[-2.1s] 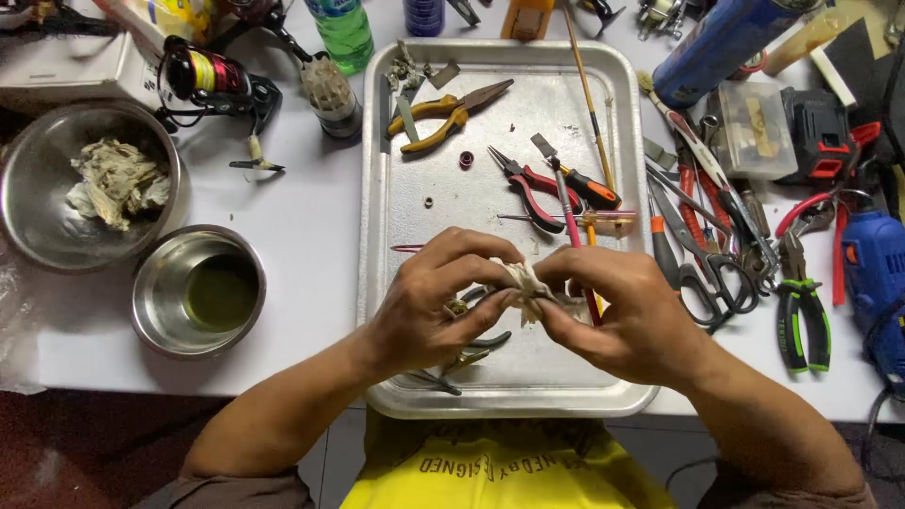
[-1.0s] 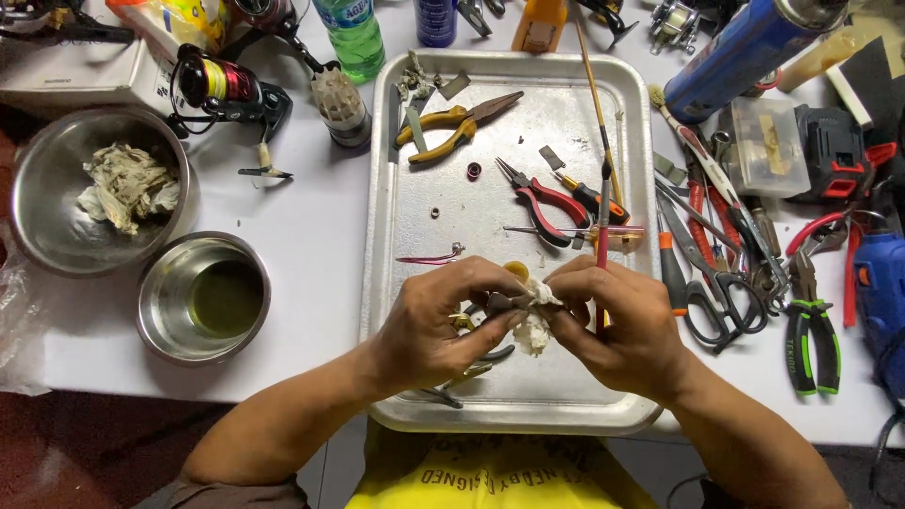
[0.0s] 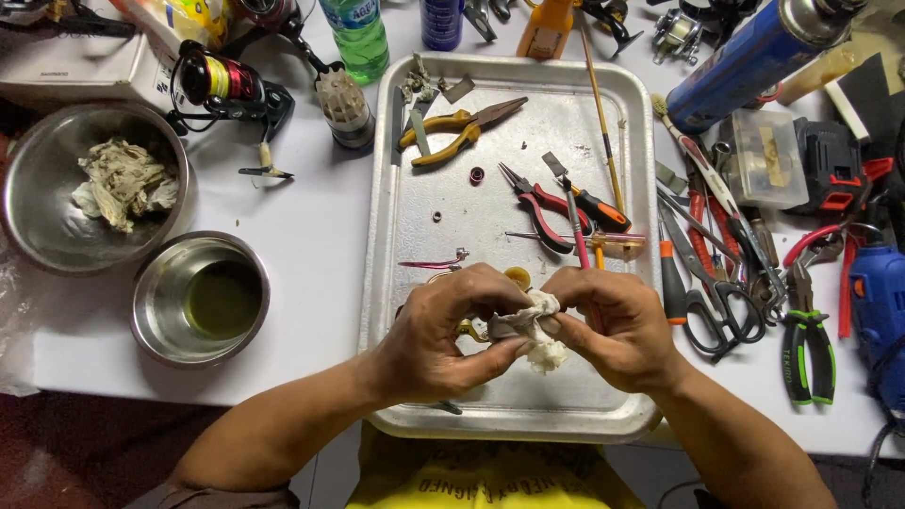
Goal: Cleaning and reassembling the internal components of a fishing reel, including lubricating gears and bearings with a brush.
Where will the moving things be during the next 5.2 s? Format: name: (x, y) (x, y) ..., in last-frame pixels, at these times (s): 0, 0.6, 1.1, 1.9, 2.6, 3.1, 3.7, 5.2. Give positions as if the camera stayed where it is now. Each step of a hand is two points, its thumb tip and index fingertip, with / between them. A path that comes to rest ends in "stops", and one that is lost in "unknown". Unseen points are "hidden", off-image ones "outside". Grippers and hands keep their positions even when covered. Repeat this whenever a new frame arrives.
crumpled white tissue: (539, 328) (520, 317) (520, 328) (512, 320) (522, 317) stops
small red-handled brush: (581, 247) (587, 261) (585, 265) (589, 265) (592, 263) (591, 260) (587, 258) (600, 255)
left hand: (532, 344)/(530, 306) (523, 321)/(525, 284) (520, 330)/(535, 296) (507, 325)/(520, 289) (516, 321)/(503, 266) (513, 313)/(504, 257) (517, 319)/(506, 257) (524, 326)/(514, 262)
right hand: (543, 321)/(538, 321) (536, 317)/(526, 318) (535, 320)/(525, 318) (534, 319)/(531, 316) (529, 335)/(530, 309) (551, 305)/(532, 311) (533, 320)/(529, 314) (537, 310)/(535, 310)

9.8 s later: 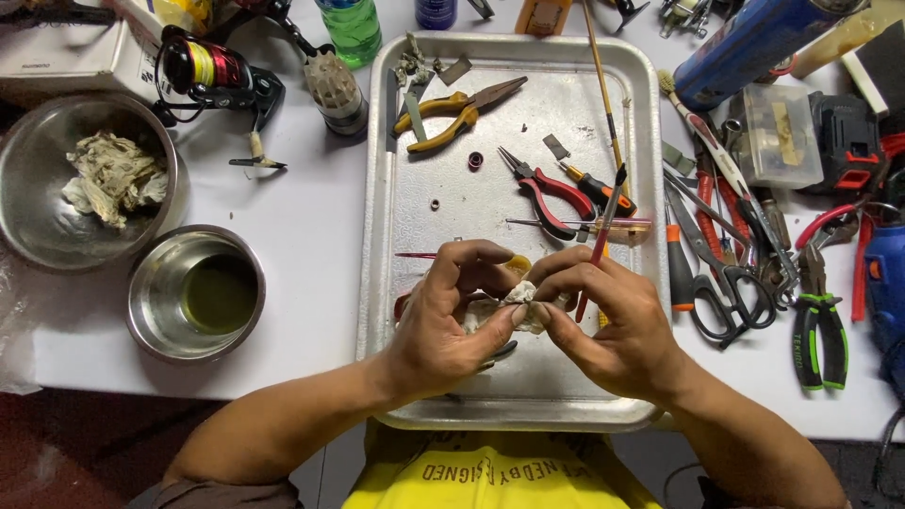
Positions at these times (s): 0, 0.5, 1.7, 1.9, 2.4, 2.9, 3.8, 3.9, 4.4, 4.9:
crumpled white tissue: (520, 303) (525, 307) (524, 306) (526, 306) (538, 327) (496, 305) stops
small red-handled brush: (601, 242) (601, 245) (599, 241) (594, 243) (606, 251) (621, 221) (590, 216) (598, 214) (584, 233) (616, 212)
left hand: (523, 315)/(509, 252) (526, 314)/(513, 254) (530, 317)/(510, 254) (527, 317)/(512, 257) (520, 324)/(504, 274) (462, 268)/(441, 224) (445, 299)/(424, 240) (450, 311)/(413, 225) (437, 249)/(430, 212) (396, 202)/(400, 190)
right hand: (539, 299)/(535, 299) (540, 303)/(540, 303) (541, 301)/(541, 303) (537, 306)/(540, 308) (576, 338)/(574, 328) (579, 288)/(578, 273) (545, 269)/(540, 258) (551, 262)/(549, 253) (572, 283)/(570, 268) (583, 264)/(585, 243)

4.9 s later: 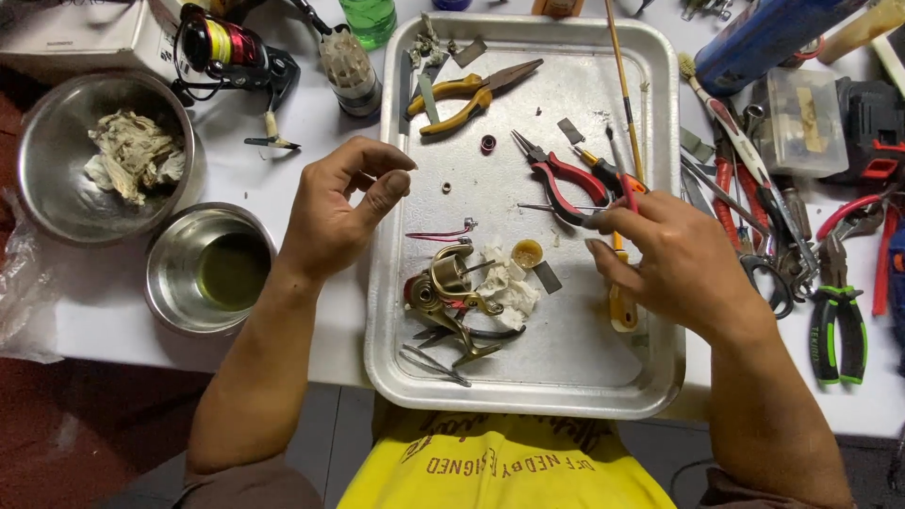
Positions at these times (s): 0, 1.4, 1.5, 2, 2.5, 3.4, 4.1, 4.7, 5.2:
small red-handled brush: (628, 195) (547, 150) (547, 148) (537, 165) (539, 160) (542, 160) (540, 168) (557, 155) (470, 186)
small metal bearing ring: (445, 187) (516, 229) (513, 232) (486, 234) (524, 223) (495, 222) (484, 234) hidden hidden
gold fishing reel with red bail wire: (447, 297) (429, 297) (431, 299) (438, 296) (438, 295) (441, 291) (442, 292) (442, 291) (431, 291)
left hand: (406, 179)/(410, 169) (466, 241)/(460, 221) (467, 241)/(459, 227) (467, 247)/(472, 244) (465, 245)/(471, 240) (466, 246)/(472, 241) (466, 247)/(470, 242) (463, 243)/(467, 239) (440, 252)/(437, 249)
right hand: (592, 248)/(595, 226) (515, 241)/(514, 217) (510, 241)/(507, 218) (488, 240)/(486, 224) (526, 226)/(518, 217) (497, 230)/(493, 211) (488, 241)/(486, 225) (504, 216)/(498, 198) (473, 239)/(467, 223)

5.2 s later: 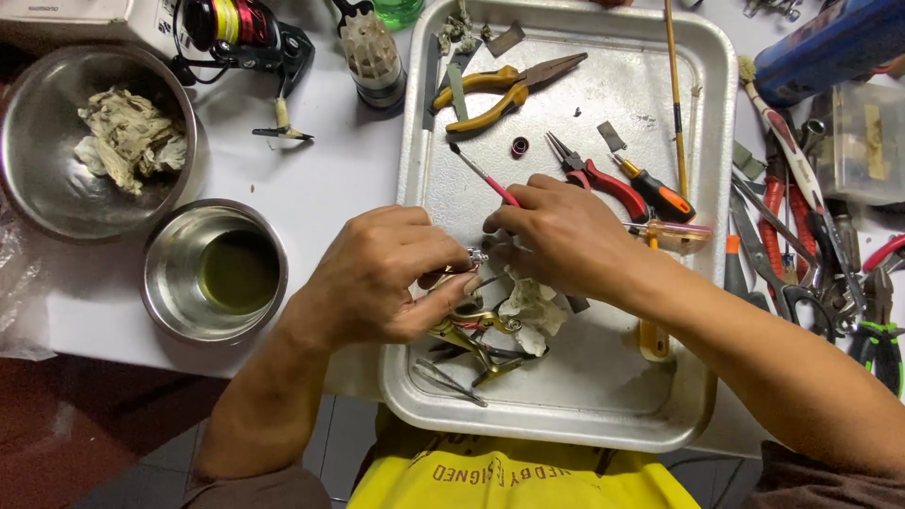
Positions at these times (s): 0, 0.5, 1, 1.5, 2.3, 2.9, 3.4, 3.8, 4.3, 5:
small red-handled brush: (503, 194) (537, 179) (599, 239) (592, 225) (551, 227) (540, 228) (544, 224) (541, 224) (569, 193) (558, 203)
small metal bearing ring: hidden (502, 237) (515, 299) (507, 315) (508, 323) (511, 310) (509, 299) (509, 300) (509, 256) (491, 265)
left hand: (476, 277)/(471, 271) (472, 281)/(470, 271) (504, 307)/(507, 282) (496, 315)/(508, 299) (505, 343)/(484, 297) (507, 334)/(510, 294) (509, 315)/(512, 281) (508, 313)/(510, 283) (470, 278)/(469, 235) (474, 288)/(471, 276)
right hand: (503, 251)/(497, 233) (515, 250)/(513, 233) (517, 306)/(525, 280) (526, 325)/(511, 299) (526, 325)/(508, 313) (524, 312)/(506, 310) (533, 299)/(506, 296) (526, 303)/(502, 291) (518, 271)/(507, 254) (497, 277)/(497, 254)

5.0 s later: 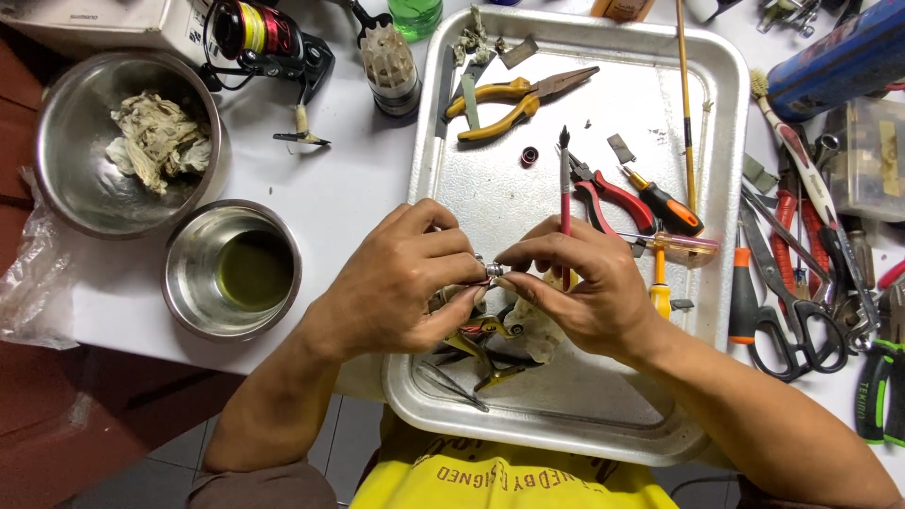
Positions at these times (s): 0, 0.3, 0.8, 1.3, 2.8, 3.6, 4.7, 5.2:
small red-handled brush: (566, 211) (567, 220) (569, 229) (549, 244) (583, 194) (555, 227) (627, 278) (660, 273)
small metal bearing ring: (498, 270) (498, 274) (496, 276) (501, 283) (554, 268) (523, 285) (512, 280) (499, 248)
left hand: (480, 291)/(478, 280) (480, 292)/(482, 283) (483, 295)/(482, 286) (486, 302)/(483, 293) (487, 303)/(470, 284) (522, 300)/(521, 267) (516, 291)/(511, 264) (500, 260)/(495, 238)
right hand: (503, 282)/(504, 259) (501, 285)/(505, 264) (497, 297)/(504, 258) (502, 298)/(514, 281) (567, 272)/(538, 267) (541, 288)/(512, 285) (591, 282)/(590, 274) (650, 267)/(633, 271)

